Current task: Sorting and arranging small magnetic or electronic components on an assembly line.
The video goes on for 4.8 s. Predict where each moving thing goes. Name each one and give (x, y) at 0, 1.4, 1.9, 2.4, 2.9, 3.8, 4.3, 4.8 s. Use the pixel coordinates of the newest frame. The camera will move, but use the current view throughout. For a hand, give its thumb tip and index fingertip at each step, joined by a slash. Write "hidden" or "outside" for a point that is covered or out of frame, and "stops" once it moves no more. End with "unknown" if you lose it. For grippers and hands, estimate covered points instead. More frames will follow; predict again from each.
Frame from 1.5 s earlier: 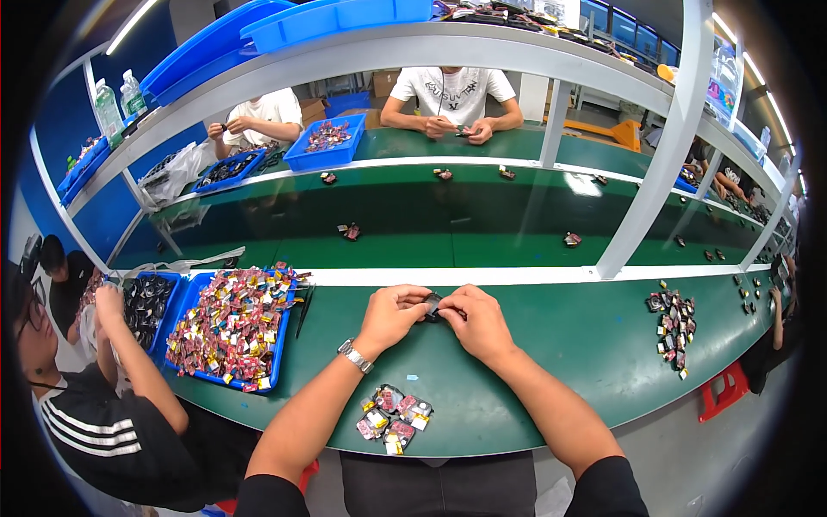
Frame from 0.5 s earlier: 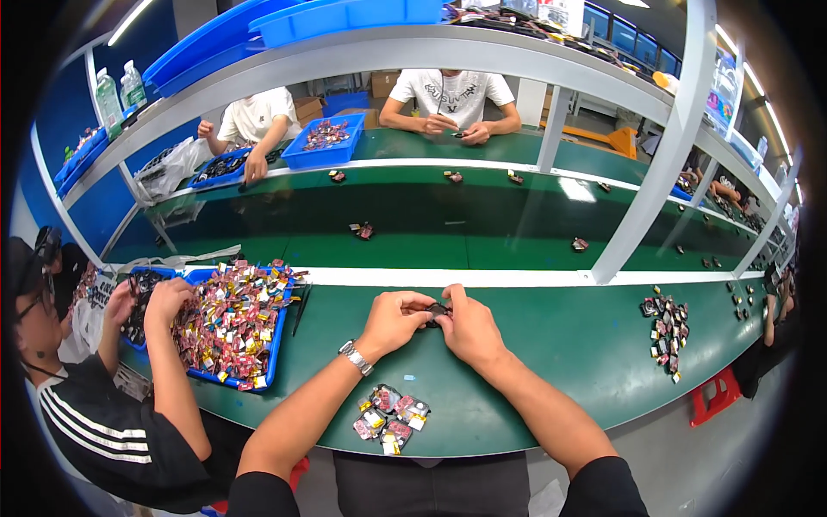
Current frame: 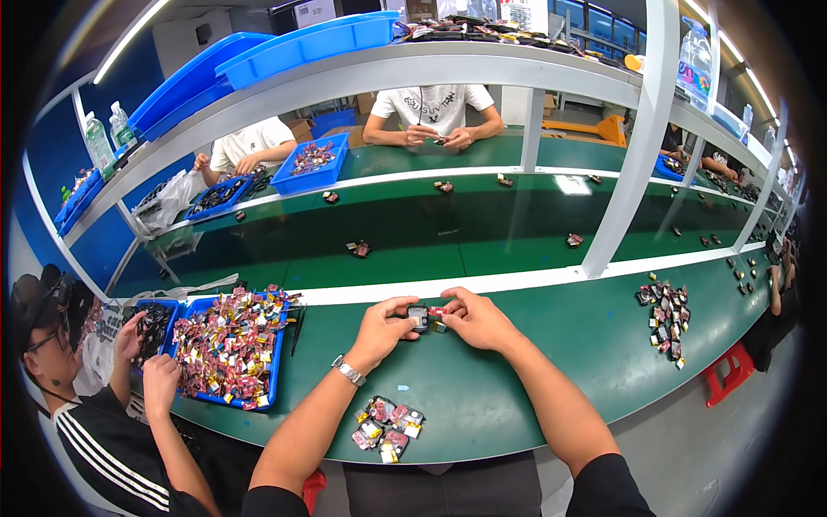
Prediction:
left hand: (415, 321)/(418, 301) (418, 328)/(424, 321) (418, 325)/(418, 321) (416, 324)/(422, 315) (420, 326)/(424, 318) (412, 320)/(419, 304) stops
right hand: (444, 320)/(446, 298) (433, 325)/(433, 318) (433, 329)/(433, 322) (432, 329)/(430, 322) (430, 335)/(428, 326) (425, 325)/(421, 316) (425, 323)/(421, 310) (430, 318)/(429, 307)

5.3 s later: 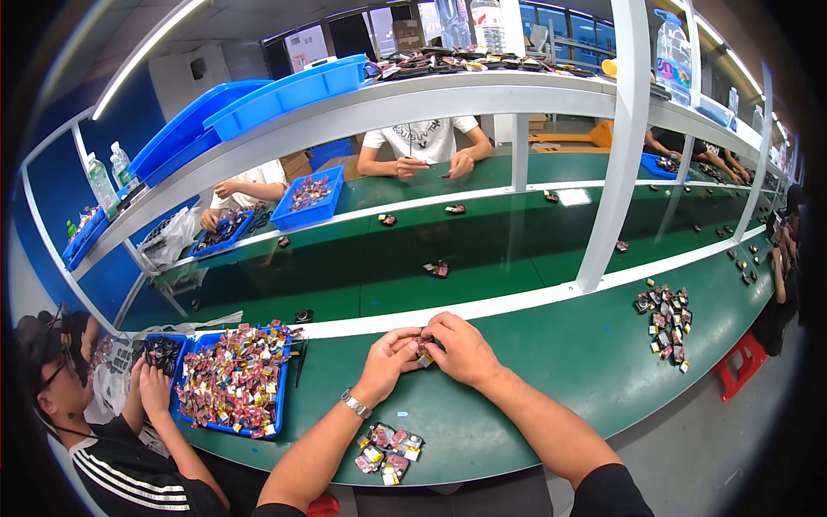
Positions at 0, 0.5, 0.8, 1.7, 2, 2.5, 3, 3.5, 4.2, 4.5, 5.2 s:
small black module with red circuit board and battery: (424, 353) (422, 355) (422, 357) (556, 267) stops
small black module with red circuit board and battery: (438, 269) (438, 269) (438, 269) (462, 263) (388, 352) (386, 367) (388, 362) (400, 361) (404, 360) (408, 354) (407, 352)
left hand: (414, 343)/(420, 331) (417, 344)/(418, 338) (418, 347)/(420, 336) (417, 346)/(424, 332) (389, 325)/(404, 325) (414, 343)/(423, 327) (416, 351)/(424, 331) (414, 349)/(424, 335) (415, 348)/(423, 336) (408, 344)/(415, 333) (407, 340)/(415, 330)
right hand: (431, 347)/(429, 336) (427, 342)/(427, 334) (427, 342)/(426, 333) (468, 271)/(480, 248) (443, 348)/(425, 305) (435, 361)/(426, 347) (430, 352)/(428, 347) (428, 355)/(424, 351) (422, 356)/(418, 347) (423, 353)/(417, 344) (422, 349)/(417, 340)

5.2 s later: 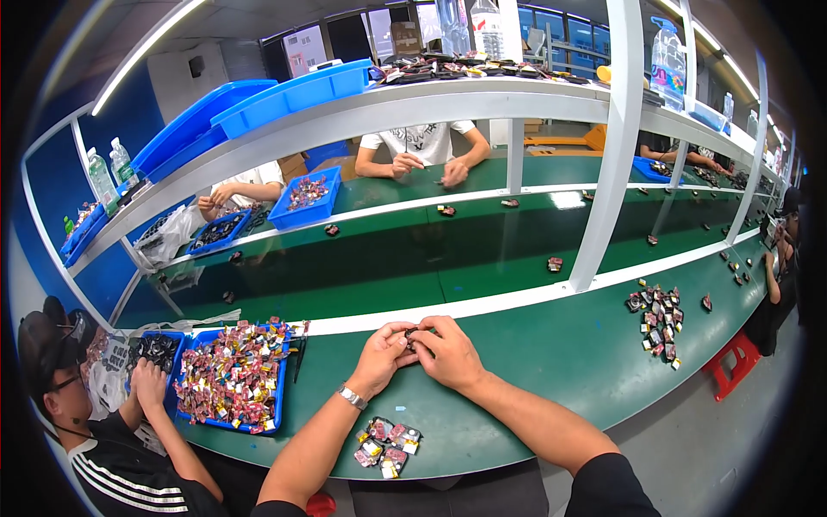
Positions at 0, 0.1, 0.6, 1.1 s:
small black module with red circuit board and battery: (411, 341) (410, 341) (416, 355) (457, 273)
left hand: (405, 337)/(412, 327) (405, 337)/(412, 327) (411, 340)/(414, 333) (392, 321)/(396, 314)
right hand: (420, 345)/(415, 337) (418, 344)/(414, 336) (420, 339)/(418, 327) (460, 264)/(468, 253)

